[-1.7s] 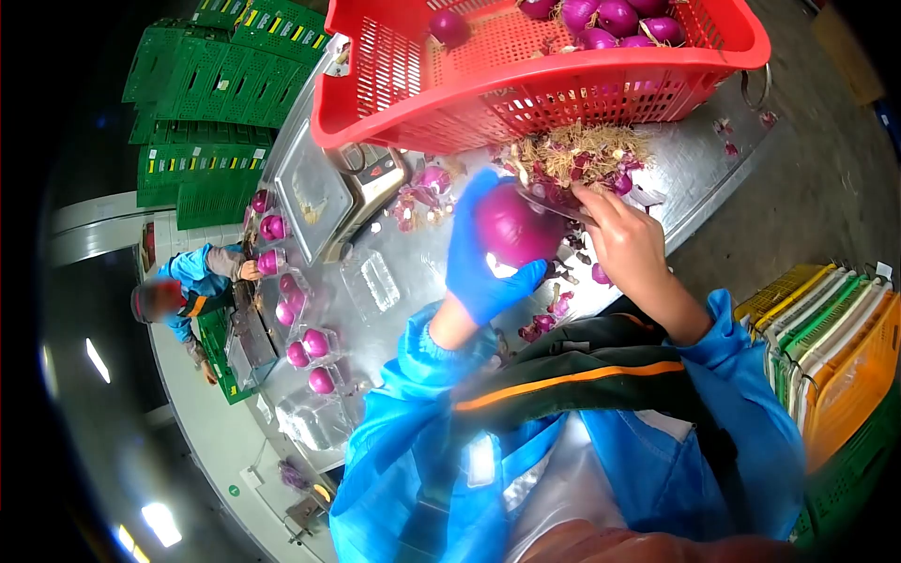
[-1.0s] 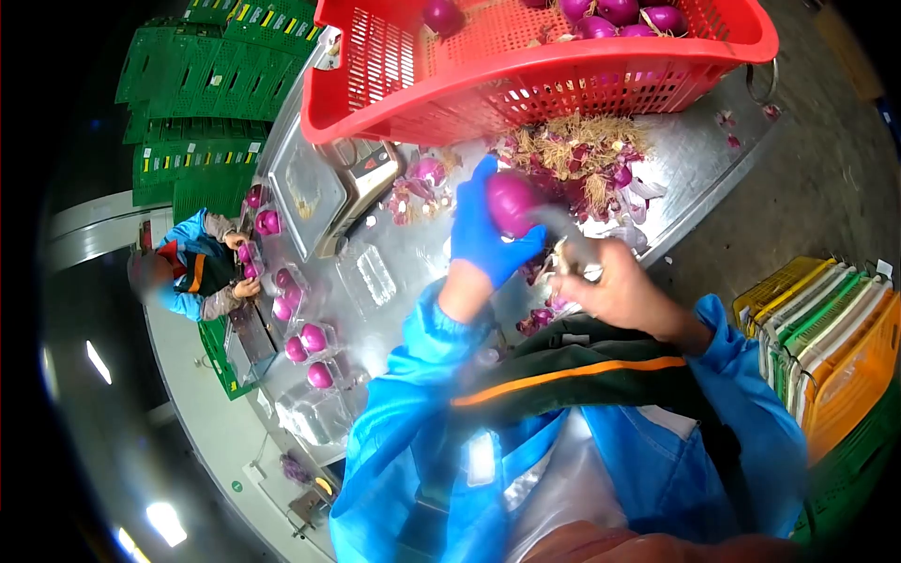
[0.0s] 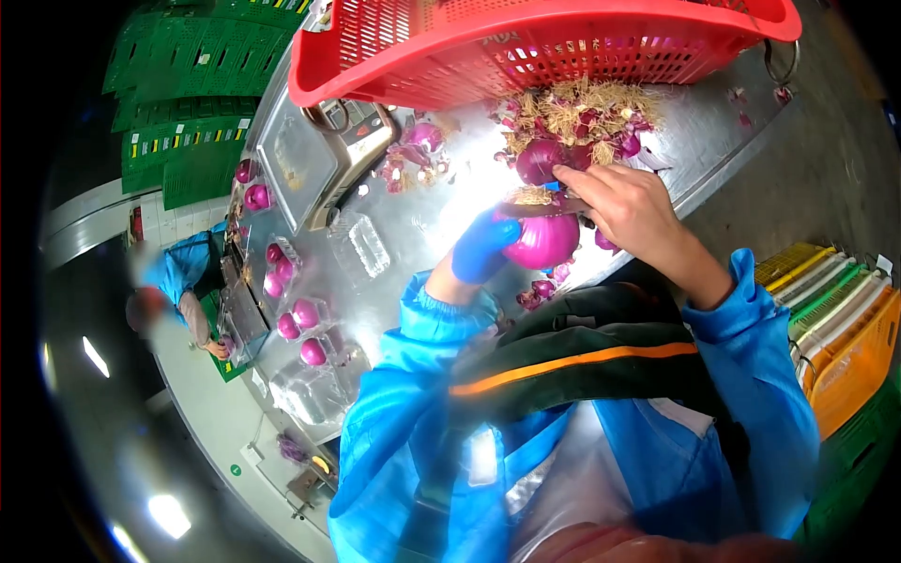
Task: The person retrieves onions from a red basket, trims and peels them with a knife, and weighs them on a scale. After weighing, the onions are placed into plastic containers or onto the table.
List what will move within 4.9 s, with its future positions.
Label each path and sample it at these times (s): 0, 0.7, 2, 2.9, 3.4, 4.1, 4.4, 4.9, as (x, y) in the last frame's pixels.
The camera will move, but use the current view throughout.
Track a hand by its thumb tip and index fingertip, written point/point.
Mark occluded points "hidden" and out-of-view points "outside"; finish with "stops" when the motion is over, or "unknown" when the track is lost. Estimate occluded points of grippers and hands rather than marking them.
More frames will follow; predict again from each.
curved paring knife: (560, 207) (601, 188) (609, 169) (583, 193) (599, 152) (626, 72) (590, 103) (637, 156)
red onion: (541, 235) (555, 201) (539, 193) (444, 223) stops
red onion: outside outside outside outside outside outside (525, 105) (534, 215)
left hand: (515, 223)/(552, 190) (579, 246)/(540, 149) (557, 220)/(524, 146) (408, 149)/(396, 109) outside outside (546, 121)/(509, 37) (528, 246)/(541, 138)
right hand: (590, 198)/(567, 172) (566, 202)/(578, 155) (610, 190)/(622, 168) (585, 202)/(587, 188) (594, 160)/(590, 152) (619, 78)/(607, 59) (625, 129)/(617, 77) (648, 174)/(644, 149)

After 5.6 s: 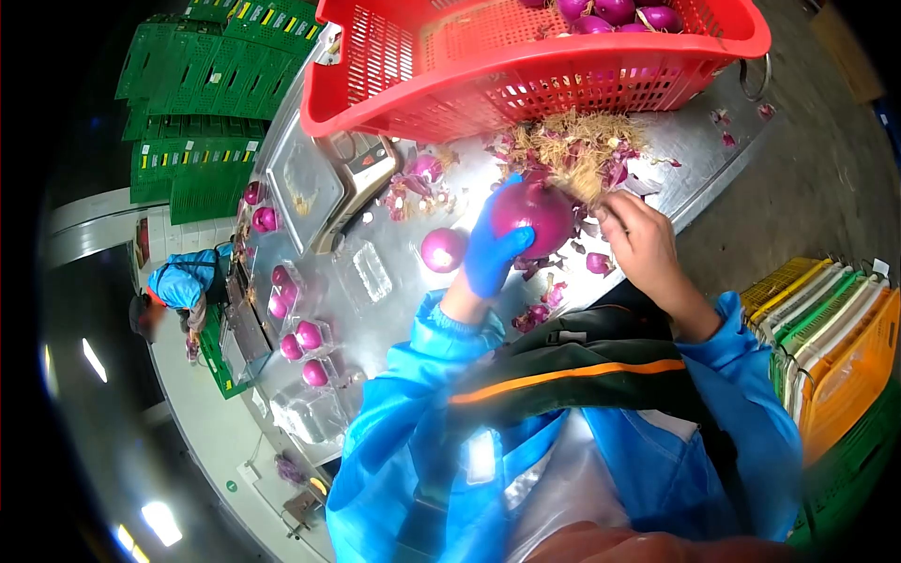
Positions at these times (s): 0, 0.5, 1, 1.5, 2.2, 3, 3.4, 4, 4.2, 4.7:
curved paring knife: (588, 201) (585, 215) (573, 204) (593, 183) (581, 229) (531, 225) (543, 222) (477, 239) (504, 219) (402, 253)
red onion: (443, 251) (443, 251) (443, 251) (443, 251) (443, 251) (443, 251) (443, 251) (443, 251) (441, 259) (345, 302)
red onion: (532, 220) (531, 227) (537, 212) (547, 209) (543, 240) (493, 240) (528, 239) (446, 241) (464, 235) (320, 272)
clear plastic tray: (445, 258) (445, 258) (445, 258) (445, 258) (445, 258) (445, 258) (444, 258) (444, 259) (460, 254) (346, 289)
left hand: (530, 234)/(521, 182) (541, 242)/(512, 186) (566, 245)/(505, 173) (575, 248)/(513, 167) (543, 248)/(518, 196) (456, 234)/(495, 213) (503, 260)/(499, 225) (411, 259)/(398, 241) (422, 248)/(424, 234) (331, 311)/(328, 301)
right hand: (592, 219)/(589, 197) (599, 228)/(593, 198) (593, 222)/(589, 188) (584, 199)/(571, 186) (583, 215)/(555, 230) (507, 256)/(520, 239) (546, 226)/(519, 224) (467, 246)/(473, 218) (502, 233)/(502, 215) (395, 276)/(404, 265)

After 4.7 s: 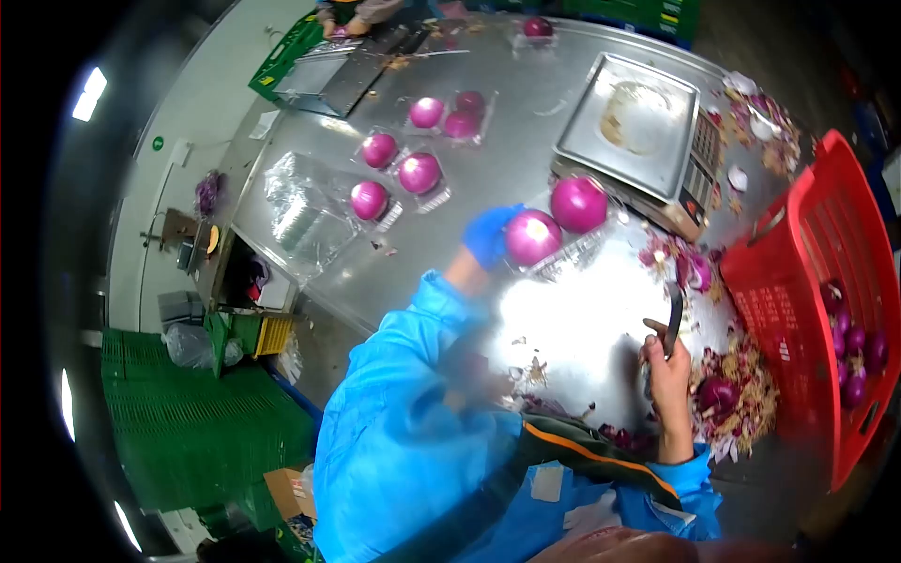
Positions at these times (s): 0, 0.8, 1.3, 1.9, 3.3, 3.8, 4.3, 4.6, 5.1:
curved paring knife: (672, 331) (657, 337) (670, 379) (704, 396) (807, 470) (777, 468) (762, 457) (744, 455) (732, 444)
red onion: (534, 238) (512, 133) stops
red onion: (579, 204) (524, 105) stops
red onion: (851, 391) (851, 391) (851, 391) (851, 391) (812, 441) (757, 438) (733, 415) (734, 431) (712, 434)
clear plastic tray: (560, 239) (519, 123) stops
clear plastic tray: (569, 239) (574, 234) (582, 261) (623, 295) hidden hidden hidden hidden hidden
left hand: (517, 225)/(524, 213) (589, 267)/(575, 246) (581, 294)/(559, 284) (602, 322)/(601, 313) (801, 480)/(838, 427) (749, 483)/(790, 419) (759, 437)/(755, 399) (728, 466)/(761, 404) (716, 470)/(743, 416)
right hand: (650, 335)/(647, 326) (640, 342)/(635, 341) (657, 385)/(655, 379) (697, 405)/(691, 401) (802, 478)/(822, 469) (764, 471)/(781, 451) (748, 461)/(757, 445) (756, 449)/(737, 437) (732, 458)/(747, 445)

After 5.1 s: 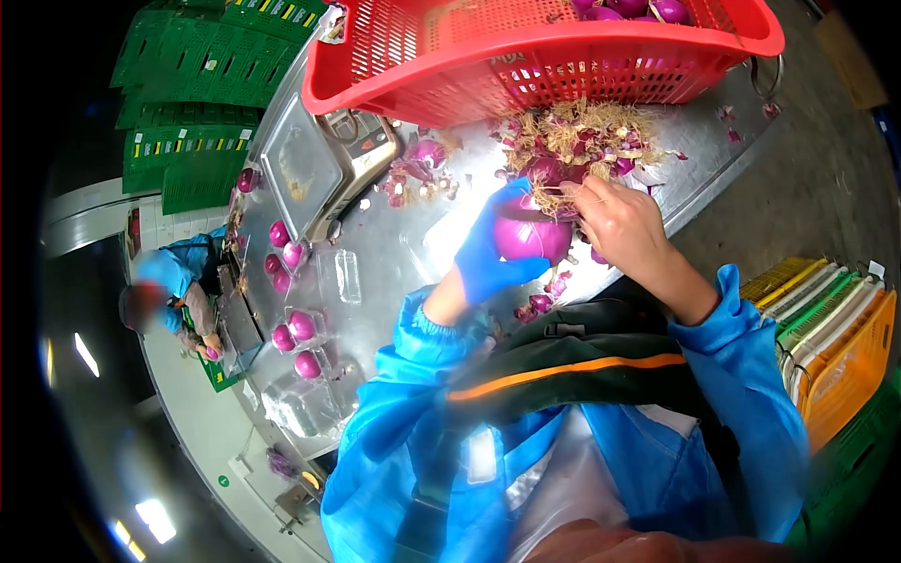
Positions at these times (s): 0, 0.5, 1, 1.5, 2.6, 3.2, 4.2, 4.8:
curved paring knife: (556, 215) (556, 214) (559, 207) (609, 174) hidden hidden (687, 115) (573, 209)
red onion: (534, 234) (524, 232) (448, 247) stops
dark red onion: (601, 46) (601, 46) (601, 46) (601, 46) (601, 46) (612, 47) (542, 110) (524, 226)
small red onion: (651, 38) (651, 38) (651, 38) (651, 38) outside (541, 19) stops
left hand: (543, 266)/(521, 190) (535, 262)/(503, 188) (454, 239)/(430, 199) outside outside (624, 67)/(606, 33) (558, 157)/(511, 53) (550, 263)/(497, 171)
right hand: (588, 216)/(573, 193) (527, 231)/(534, 198) (554, 216)/(561, 213) (603, 178)/(604, 177) (616, 160)/(612, 147) (610, 170)/(606, 157) (665, 127)/(647, 122) (599, 214)/(582, 185)

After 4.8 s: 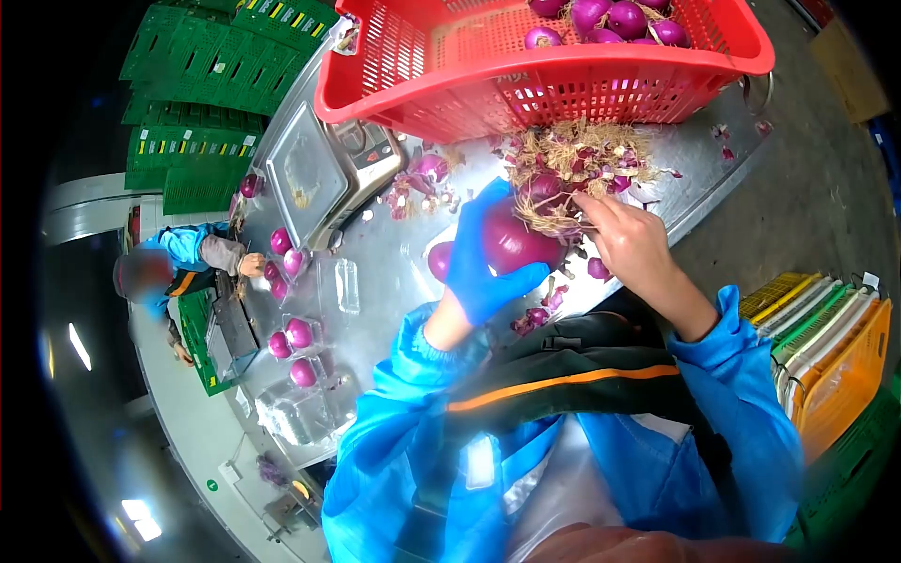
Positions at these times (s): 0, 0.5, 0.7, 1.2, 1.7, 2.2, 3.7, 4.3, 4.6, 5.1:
curved paring knife: (570, 222) (573, 188) (572, 201) (598, 197) (578, 189) (548, 223) hidden (440, 221) (387, 262) (408, 257)
red onion: (445, 262) (445, 262) (445, 262) (445, 262) (445, 262) (445, 262) (448, 289) (418, 306) (305, 314) (283, 290)
dark red onion: (524, 236) (543, 233) (536, 221) (532, 201) (538, 204) (531, 229) (396, 255) (381, 277) (279, 297) (268, 296)
clear plastic tray: (441, 262) (441, 262) (441, 262) (441, 262) (441, 262) (441, 262) (451, 281) (419, 294) (302, 305) (279, 294)
left hand: (548, 272)/(500, 184) (526, 247)/(520, 186) (534, 237)/(514, 189) (547, 232)/(495, 172) (519, 224)/(525, 190) (522, 244)/(532, 200) (457, 294)/(455, 275) (428, 310)/(416, 297) (312, 324)/(309, 313) (292, 291)/(294, 294)
right hand: (595, 227)/(579, 199) (574, 212)/(554, 205) (579, 223)/(580, 192) (585, 213)/(585, 181) (559, 221)/(557, 189) (582, 224)/(563, 201) (446, 263)/(438, 221) (437, 245)/(440, 233) (391, 281)/(390, 267) (411, 276)/(411, 269)

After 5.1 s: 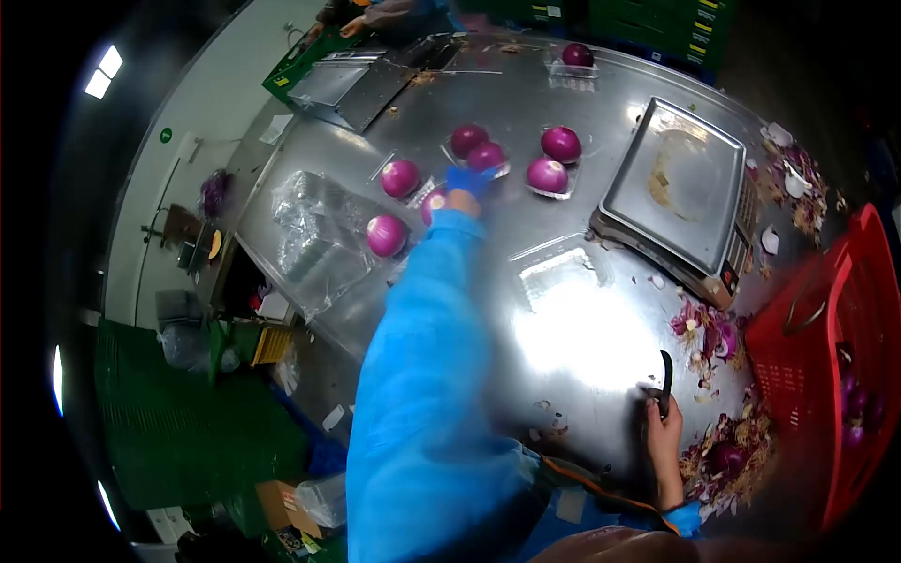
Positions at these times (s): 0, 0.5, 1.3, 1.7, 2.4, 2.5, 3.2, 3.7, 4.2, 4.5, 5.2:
curved paring knife: (666, 387) (663, 411) (730, 468) (741, 481) (781, 504) (808, 512) (768, 505) (743, 506) (742, 501) (757, 497) (749, 493)
red onion with pale stem: (842, 361) (842, 361) (842, 361) (843, 363) (877, 408) (867, 436) (750, 503) (744, 493) (737, 497) (737, 489) (704, 457)
clear plastic tray: (558, 274) (557, 285) (641, 409) stops
left hand: (482, 166)/(475, 167) (550, 319)/(550, 315) (859, 411)/(872, 402) (842, 372)/(856, 365) unknown
right hand: (650, 401)/(649, 389) (650, 422)/(648, 417) (726, 478)/(721, 471) (739, 489)/(740, 478) (783, 503)/(784, 491) (807, 514)/(814, 500) (757, 516)/(773, 506) (752, 506)/(745, 489) (739, 512)/(759, 498) (748, 512)/(743, 490) (738, 506)/(746, 485)

